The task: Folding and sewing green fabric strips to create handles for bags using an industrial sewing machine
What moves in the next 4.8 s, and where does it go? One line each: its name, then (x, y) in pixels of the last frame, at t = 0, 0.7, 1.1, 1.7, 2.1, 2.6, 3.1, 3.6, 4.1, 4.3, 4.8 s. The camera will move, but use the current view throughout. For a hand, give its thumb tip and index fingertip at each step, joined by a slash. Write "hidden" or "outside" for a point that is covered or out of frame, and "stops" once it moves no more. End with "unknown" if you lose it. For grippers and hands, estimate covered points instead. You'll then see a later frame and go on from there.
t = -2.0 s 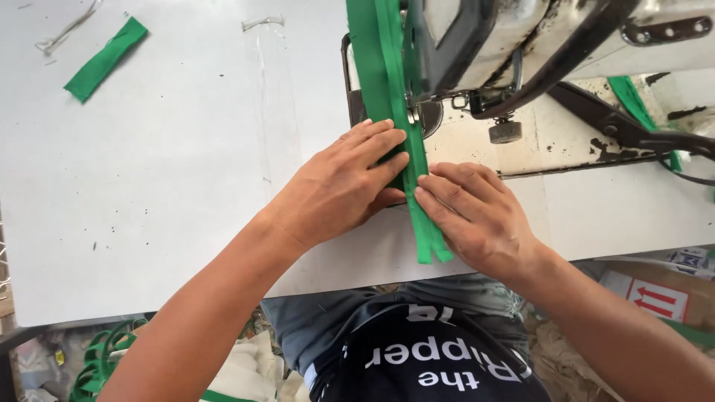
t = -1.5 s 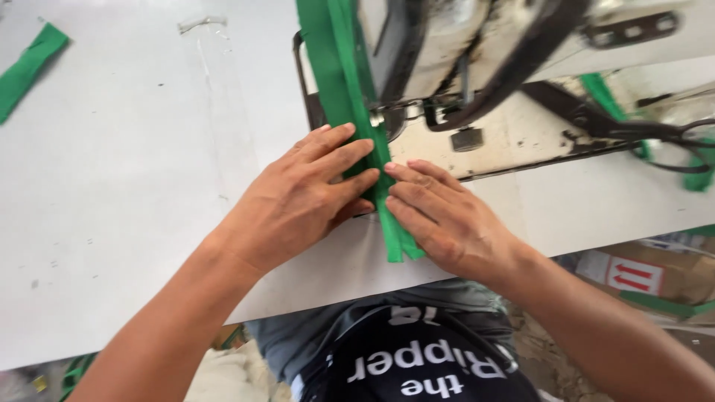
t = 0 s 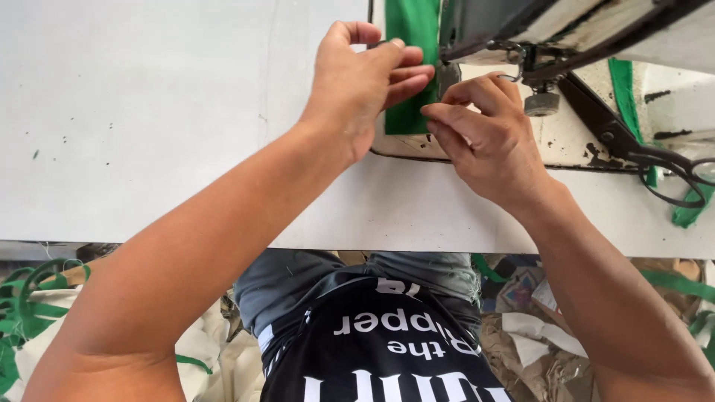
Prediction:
green zipper with attached fabric strip: (411, 45) (414, 44) (417, 45) (418, 23) (413, 21) (416, 22) (415, 28) (417, 21) (412, 16) (407, 22) (406, 20)
left hand: (397, 46)/(376, 39) (404, 134)/(386, 128) (396, 98)/(381, 114) (402, 100)/(391, 81) (399, 99)/(385, 102) (397, 102)/(382, 110) (372, 87)/(368, 99) (389, 88)/(394, 106) (381, 89)/(398, 104) (381, 92)/(377, 106) (376, 88)/(368, 117)
right hand: (431, 118)/(424, 111) (427, 128)/(428, 113) (432, 106)/(429, 106) (415, 159)/(410, 167) (423, 124)/(426, 107) (428, 104)/(425, 110) (432, 102)/(427, 113) (433, 103)/(427, 102) (451, 105)/(419, 97) (444, 95)/(450, 80) (436, 92)/(433, 98)

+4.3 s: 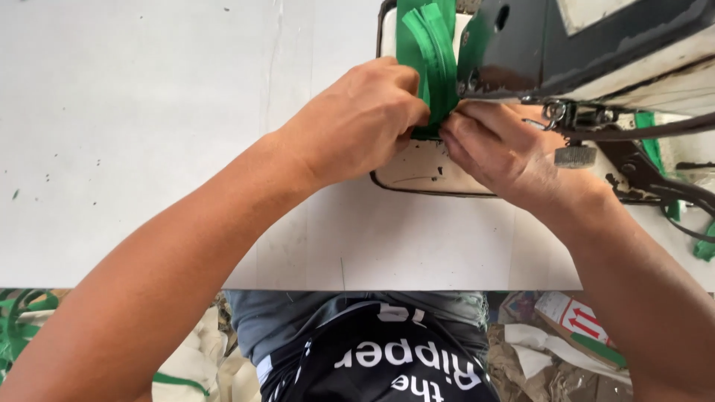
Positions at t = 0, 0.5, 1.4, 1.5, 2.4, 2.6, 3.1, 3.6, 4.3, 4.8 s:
green zipper with attached fabric strip: (427, 54) (427, 53) (422, 66) (427, 66) (431, 65) (431, 67) (432, 90) (433, 100) (443, 94) (434, 89)
left hand: (396, 124)/(391, 140) (392, 122)/(383, 154) (391, 132)/(400, 156) (396, 127)/(399, 149) (396, 123)/(399, 151) (403, 132)/(397, 159) (419, 141)/(396, 179) (420, 147)/(448, 135) (446, 155)/(440, 154) (429, 173)/(445, 153)
right hand: (466, 132)/(473, 116) (458, 129)/(453, 133) (503, 143)/(513, 154) (471, 169)/(471, 171) (445, 142)/(453, 137) (461, 138)/(474, 140) (470, 137)/(458, 143) (463, 176)/(451, 147) (458, 205)/(448, 193) (462, 222)/(444, 204)

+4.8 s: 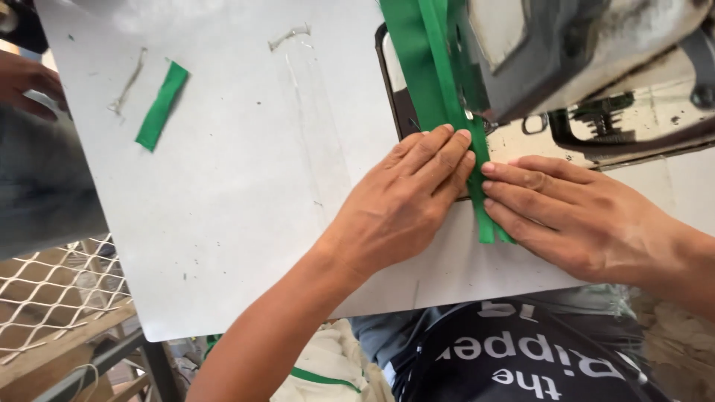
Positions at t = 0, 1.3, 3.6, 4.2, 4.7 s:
green zipper with attached fabric strip: (438, 95) (424, 75) (282, 201) (283, 260) (284, 263)
large black scissors: outside outside outside (671, 213) (549, 287)
left hand: (458, 179)/(471, 152) (468, 187)/(471, 142) (397, 354)/(367, 277) (378, 339)/(354, 296) (381, 336)/(358, 294)

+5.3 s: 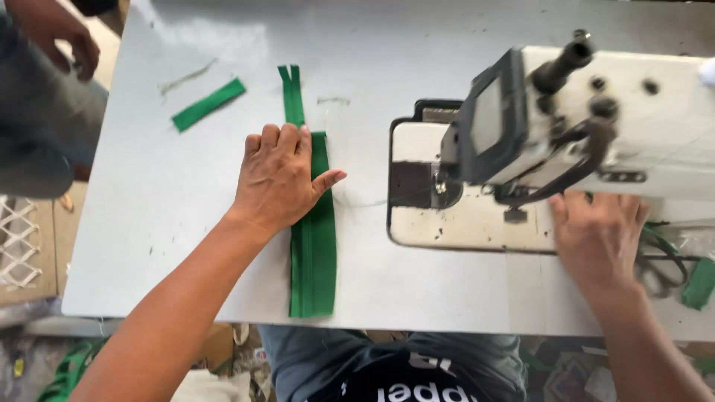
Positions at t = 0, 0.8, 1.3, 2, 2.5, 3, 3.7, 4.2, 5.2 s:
green zipper with attached fabric strip: (307, 207) (319, 190) stops
wide green fabric strip: hidden hidden hidden (429, 282) (431, 331) (418, 284) (417, 293) (412, 299) (405, 317)
large black scissors: (631, 240) (612, 231) stops
left hand: (343, 176)/(300, 131) outside outside outside/(450, 370) (409, 318)/(447, 300) (432, 302)/(430, 243) (433, 353)/(409, 300) (388, 326)/(404, 305) (369, 341)/(391, 332)
right hand: (553, 203)/(574, 203) (517, 243)/(523, 241) (515, 250)/(526, 259) (447, 358)/(417, 336) outside/(422, 400) (444, 226)/(449, 225) (498, 218)/(521, 231) (443, 276)/(437, 237) (486, 229)/(504, 203)

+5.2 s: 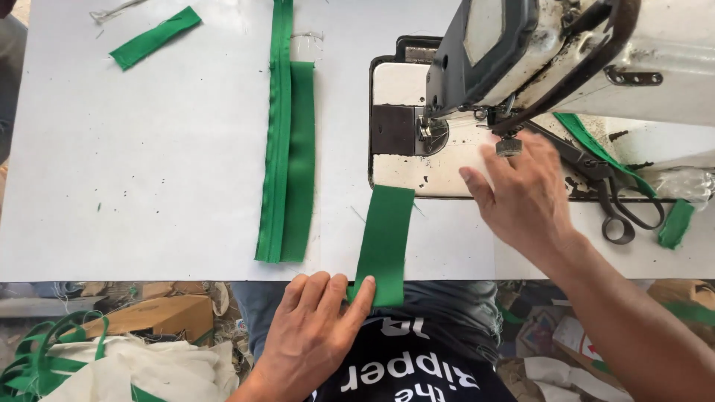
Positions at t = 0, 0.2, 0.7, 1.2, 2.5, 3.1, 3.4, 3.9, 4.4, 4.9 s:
wide green fabric strip: (382, 266) (384, 271) (406, 265) (430, 238) (421, 242) (418, 241) (386, 238) (380, 154) (394, 158) (388, 142)
left hand: (344, 292)/(367, 282) (346, 303)/(370, 281) (443, 326)/(442, 315) (464, 336)/(466, 296) (409, 193)/(402, 152) (408, 201)/(420, 180) (340, 180)/(359, 170) (396, 244)/(396, 240) (412, 245)/(402, 218) (391, 246)/(399, 236)
right hand: (466, 174)/(485, 147) (459, 142)/(452, 127) (407, 279)/(425, 271) (430, 225)/(464, 245) (432, 206)/(434, 195) (430, 204)/(433, 184) (388, 169)/(376, 164) (414, 240)/(413, 234) (420, 243)/(421, 244) (416, 242)/(413, 233)

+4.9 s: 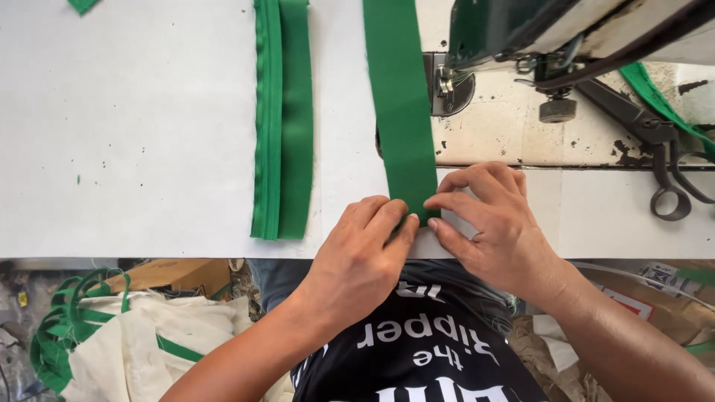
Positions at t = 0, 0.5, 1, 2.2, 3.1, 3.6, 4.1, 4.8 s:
wide green fabric strip: (400, 100) (401, 102) (405, 107) (402, 104) (406, 103) (409, 172) (426, 314) (421, 193)
left hand: (402, 227)/(412, 215) (403, 220)/(409, 210) (400, 218)/(408, 217) (407, 220)/(387, 231) (433, 243)/(403, 232) (413, 281)/(413, 280) (428, 291)/(420, 293) (409, 94)/(407, 115)
right hand: (431, 219)/(428, 209) (430, 220)/(427, 216) (430, 219)/(430, 215) (430, 216)/(440, 227) (435, 224)/(430, 212) (437, 271)/(440, 275) (457, 288)/(479, 283) (441, 105)/(456, 122)

